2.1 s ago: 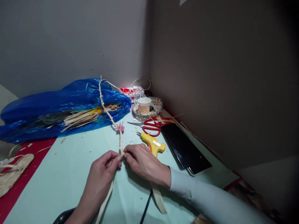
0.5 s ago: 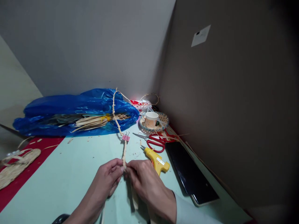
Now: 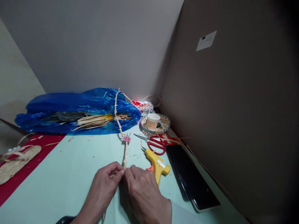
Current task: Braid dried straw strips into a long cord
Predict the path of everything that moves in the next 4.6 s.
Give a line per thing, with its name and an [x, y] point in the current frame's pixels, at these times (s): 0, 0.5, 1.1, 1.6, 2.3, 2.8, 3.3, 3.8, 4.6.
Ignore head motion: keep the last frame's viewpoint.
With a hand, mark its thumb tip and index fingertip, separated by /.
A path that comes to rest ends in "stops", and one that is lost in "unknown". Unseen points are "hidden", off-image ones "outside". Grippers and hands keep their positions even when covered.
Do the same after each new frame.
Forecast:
left hand: [127, 171]/[124, 178] [127, 168]/[125, 170] [126, 169]/[128, 171] [123, 173]/[125, 176] [123, 166]/[123, 168] [128, 170]/[124, 178] [128, 173]/[128, 174] [129, 175]/[130, 170] [123, 176]/[121, 190]
right hand: [132, 183]/[126, 182] [120, 186]/[121, 182] [124, 167]/[125, 181] [127, 170]/[124, 182] [125, 168]/[122, 184] [130, 171]/[128, 183] [125, 198]/[122, 184] [129, 166]/[128, 172] [126, 173]/[125, 188]

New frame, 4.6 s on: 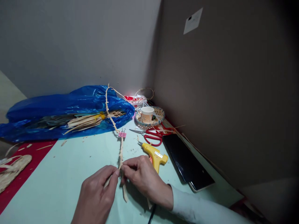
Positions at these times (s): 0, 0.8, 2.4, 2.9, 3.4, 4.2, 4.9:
braided straw cord: [114, 125] [118, 125] [121, 127] [122, 127] [121, 126] [115, 125] [114, 126]
left hand: [120, 172]/[120, 185] [123, 165]/[123, 160] [127, 160]/[123, 156] [129, 161]/[124, 155] [124, 156]/[121, 150] unknown

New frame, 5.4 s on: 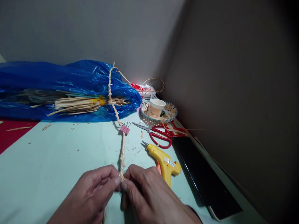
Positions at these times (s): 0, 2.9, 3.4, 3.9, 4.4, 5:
short thin straw scrap: [186, 129] [186, 129] [186, 129] hidden hidden [192, 127]
right hand: [123, 182]/[126, 196] [123, 193]/[125, 175] [217, 152]/[210, 154] [217, 151]/[209, 151] [192, 135]/[186, 130] [186, 129]/[187, 125]

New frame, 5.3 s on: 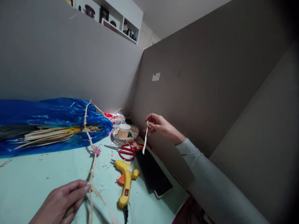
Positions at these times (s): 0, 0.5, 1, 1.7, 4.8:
short thin straw scrap: [146, 137] [147, 143] [139, 148] [139, 148] hidden
long narrow straw strip: [155, 152] [155, 152] [154, 157] [158, 134] [145, 147]
right hand: [148, 124]/[146, 123] [159, 144]/[154, 145] [165, 170]/[161, 173] [165, 138]/[162, 139] [95, 147]/[97, 149]

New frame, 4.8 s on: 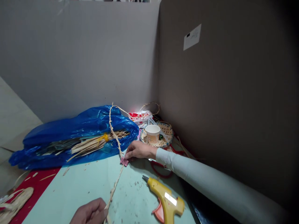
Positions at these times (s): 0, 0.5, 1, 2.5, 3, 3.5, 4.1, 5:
braided straw cord: hidden [114, 130] [111, 129] [106, 133] [110, 132] [102, 122] stops
right hand: [124, 159]/[126, 160] [125, 158]/[126, 159] [124, 158]/[128, 160] [139, 196]/[135, 193] [127, 209]/[129, 207] [136, 193]/[132, 195] [102, 141]/[101, 142] [103, 138]/[102, 138]

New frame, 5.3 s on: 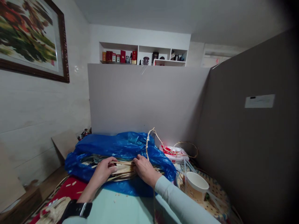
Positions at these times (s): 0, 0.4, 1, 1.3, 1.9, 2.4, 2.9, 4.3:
wide dried husk strip: [122, 167] [118, 164] [111, 148] [107, 138] [149, 158] [176, 200] [185, 204] hidden
left hand: [117, 168]/[118, 163] [111, 160]/[111, 162] unknown
right hand: [136, 166]/[134, 166] [136, 165]/[134, 166] [136, 168]/[133, 166] [135, 163]/[129, 153] [143, 162]/[141, 158] [182, 203]/[186, 215] [186, 215]/[182, 210] unknown

